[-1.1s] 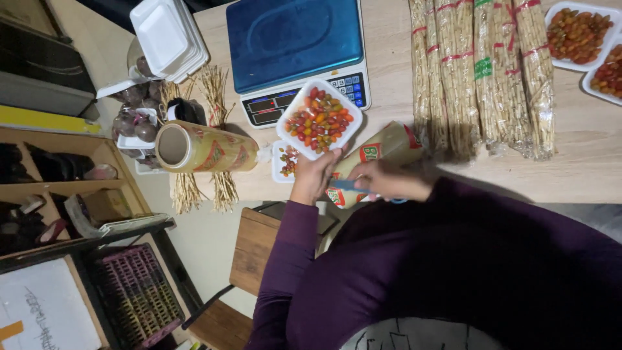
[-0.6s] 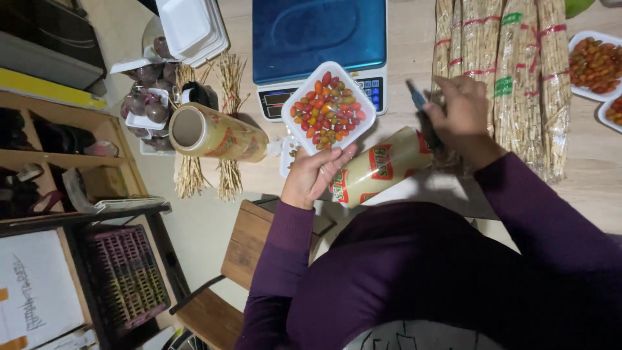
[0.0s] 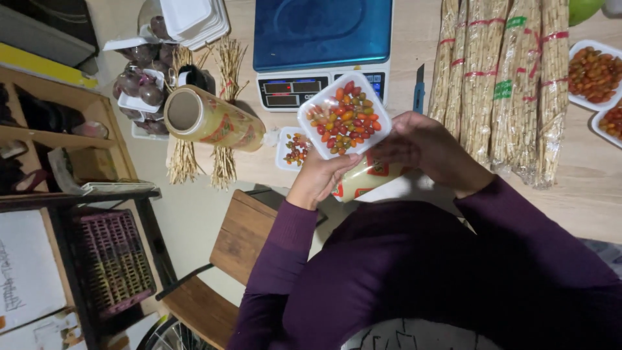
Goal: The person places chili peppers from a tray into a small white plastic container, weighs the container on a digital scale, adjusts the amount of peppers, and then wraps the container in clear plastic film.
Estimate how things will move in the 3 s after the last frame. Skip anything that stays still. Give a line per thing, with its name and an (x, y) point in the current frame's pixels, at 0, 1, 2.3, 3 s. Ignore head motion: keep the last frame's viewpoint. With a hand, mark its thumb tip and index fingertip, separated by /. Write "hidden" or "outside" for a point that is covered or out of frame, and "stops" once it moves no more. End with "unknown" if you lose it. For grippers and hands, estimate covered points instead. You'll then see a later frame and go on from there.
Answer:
white foam tray of chili peppers in clear film: (344, 117) (349, 141) (341, 192) (354, 205)
left hand: (358, 158)/(345, 128) (314, 132)/(348, 120) (302, 177)/(334, 172) (347, 227)/(349, 193)
right hand: (395, 127)/(386, 127) (414, 126)/(404, 123) (415, 164)/(405, 164) (423, 156)/(413, 161)

